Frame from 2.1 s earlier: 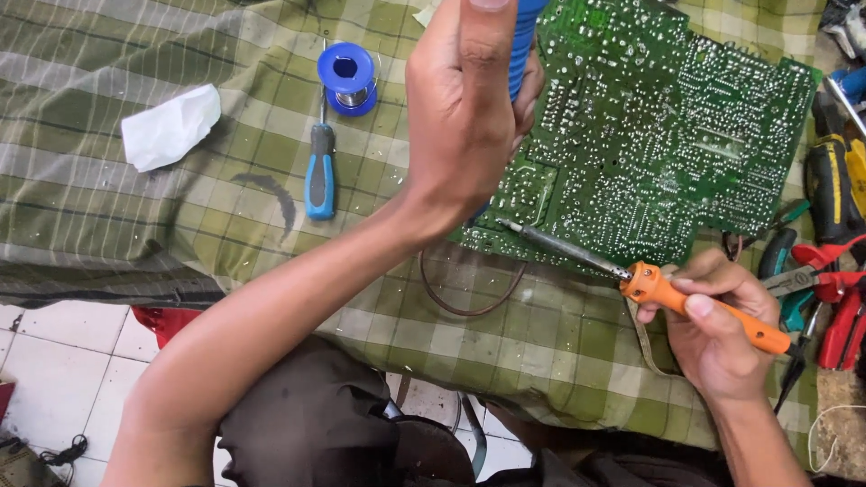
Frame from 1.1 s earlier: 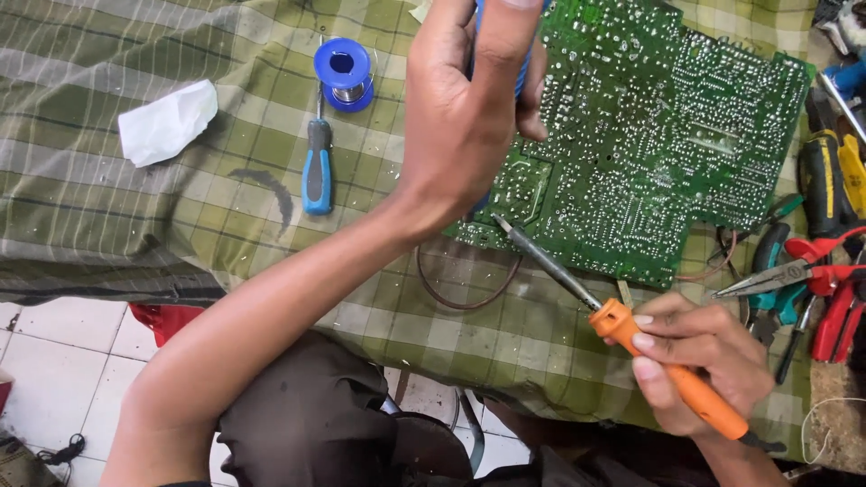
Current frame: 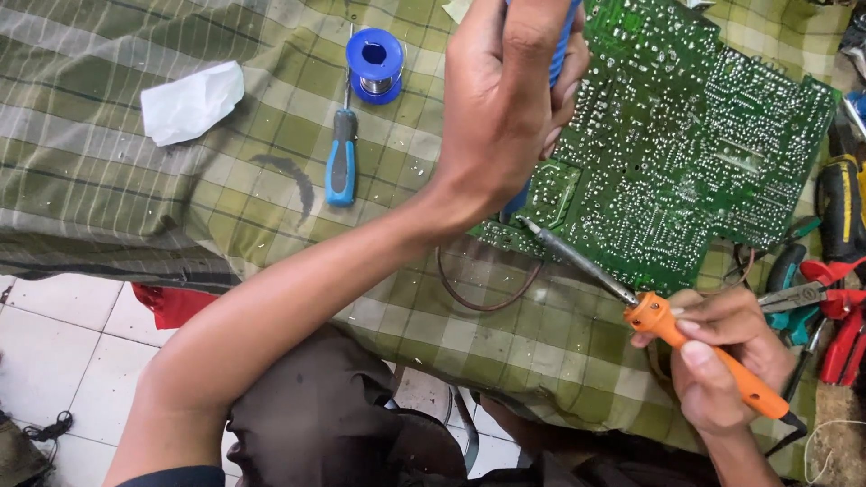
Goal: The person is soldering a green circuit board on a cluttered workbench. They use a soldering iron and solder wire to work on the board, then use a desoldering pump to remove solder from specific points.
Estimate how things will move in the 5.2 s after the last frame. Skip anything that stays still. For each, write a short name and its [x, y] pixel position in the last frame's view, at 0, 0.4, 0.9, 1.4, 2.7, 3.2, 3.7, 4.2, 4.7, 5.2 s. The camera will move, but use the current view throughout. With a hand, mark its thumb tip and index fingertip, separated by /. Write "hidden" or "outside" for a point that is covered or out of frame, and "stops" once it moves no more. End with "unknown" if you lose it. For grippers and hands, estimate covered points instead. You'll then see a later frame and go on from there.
orange soldering iron: [651, 314] [653, 314] [655, 312] [656, 313] outside [795, 395] [730, 379] outside [801, 294] [767, 268]
blue desoldering pump: [564, 34] [562, 34] [565, 44] [559, 62] [534, 388] [526, 407] [538, 418] [603, 238] [540, 28] [529, 31]
left hand: outside/[574, 42] [545, 0]/[575, 37] [536, 29]/[578, 49] [540, 56]/[567, 77] [558, 375]/[523, 375] [564, 380]/[525, 404] [564, 397]/[551, 413] [605, 295]/[619, 245] outside/[585, 28] outside/[577, 38]
right hand: [690, 345]/[687, 334] [697, 342]/[691, 331] [699, 341]/[695, 331] [699, 341]/[692, 331] outside outside outside outside [649, 378]/[739, 384] [625, 338]/[712, 357]

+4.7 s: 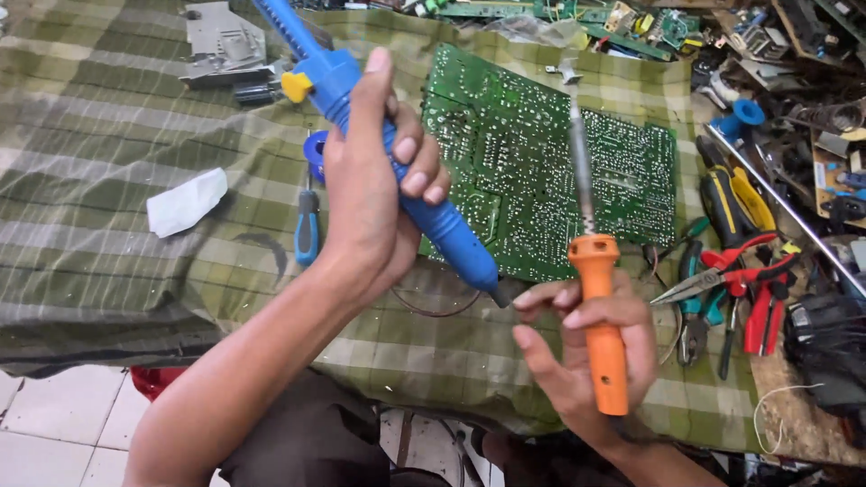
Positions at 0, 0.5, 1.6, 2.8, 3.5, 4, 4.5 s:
orange soldering iron: [594, 253] [575, 241] [593, 290] [561, 297] [549, 322] [533, 337] [523, 341]
blue desoldering pump: [363, 124] [357, 127] [344, 113] [360, 119] [364, 126] [363, 130] [366, 135]
left hand: [384, 60]/[390, 120] [371, 63]/[390, 125] [295, 102]/[376, 127] [317, 105]/[387, 138] [326, 112]/[389, 140] stops
right hand: [524, 335]/[572, 322] [506, 312]/[553, 308] [618, 318]/[626, 306] [591, 312]/[592, 306] [571, 349]/[571, 344] [550, 370]/[543, 356] [538, 376]/[528, 362]

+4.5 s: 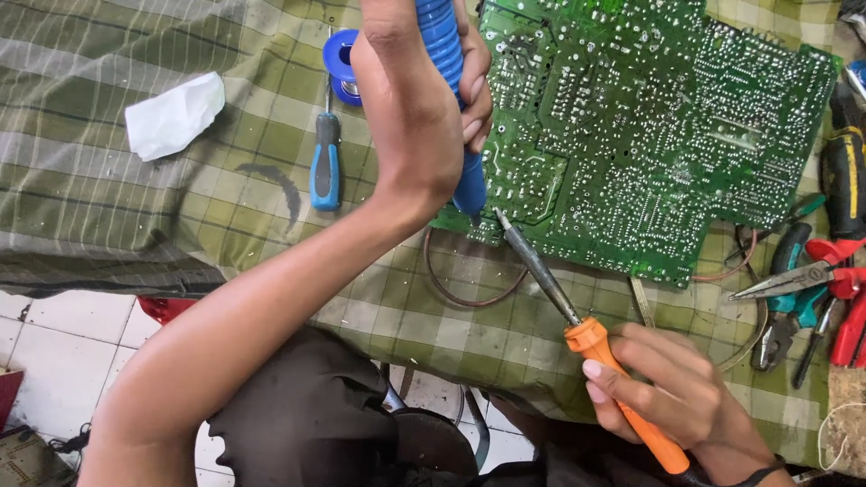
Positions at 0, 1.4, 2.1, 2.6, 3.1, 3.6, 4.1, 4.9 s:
blue desoldering pump: [440, 41] [438, 39] [443, 43] [449, 47] [445, 46] [446, 48] [460, 53] [467, 42]
left hand: outside/[466, 56] [384, 9]/[464, 46] [383, 12]/[471, 62] [394, 9]/[478, 72] [387, 18]/[475, 61] [393, 15]/[474, 74] [415, 29]/[485, 82] [413, 30]/[498, 81]
right hand: [601, 383]/[592, 366] [585, 394]/[583, 373] [584, 393]/[586, 374] [584, 399]/[584, 374] [584, 394]/[586, 374] [583, 395]/[585, 376] [581, 397]/[580, 372] [589, 390]/[587, 386]

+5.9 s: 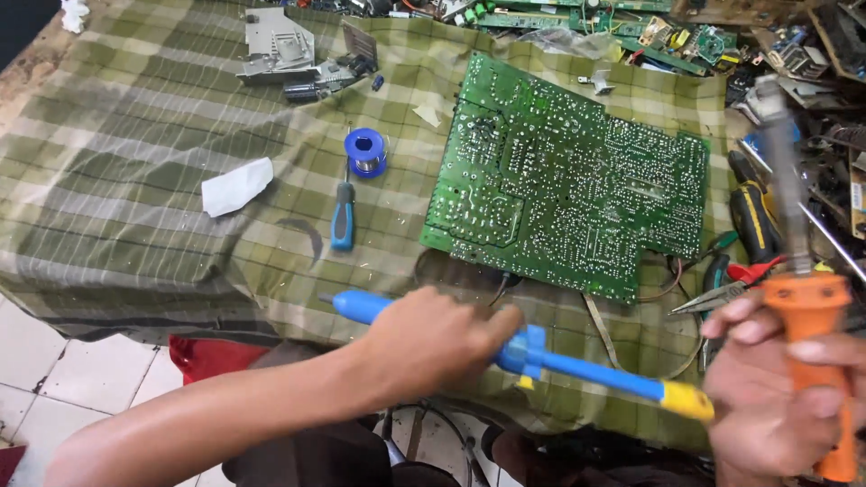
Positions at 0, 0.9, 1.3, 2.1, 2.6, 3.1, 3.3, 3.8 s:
orange soldering iron: [807, 300] [643, 303] [581, 320] outside outside outside stops
blue desoldering pump: [487, 344] [465, 356] [468, 380] [460, 333] [471, 336] [447, 233] [437, 128] [421, 123]
green circuit board: [563, 184] [563, 184] [563, 184] [563, 184] [563, 184] [563, 184] [556, 186] [574, 165]
left hand: [521, 350]/[487, 330] [482, 331]/[467, 345] [485, 354]/[475, 380] [508, 377]/[473, 327] [512, 384]/[477, 328] [495, 277]/[440, 242] [460, 156]/[421, 140] [446, 170]/[432, 141]
right hand: [828, 401]/[802, 351] [658, 400]/[657, 371] [582, 387]/[589, 389] outside outside [788, 177]/[793, 165] [672, 180]/[713, 179] [742, 150]/[762, 142]

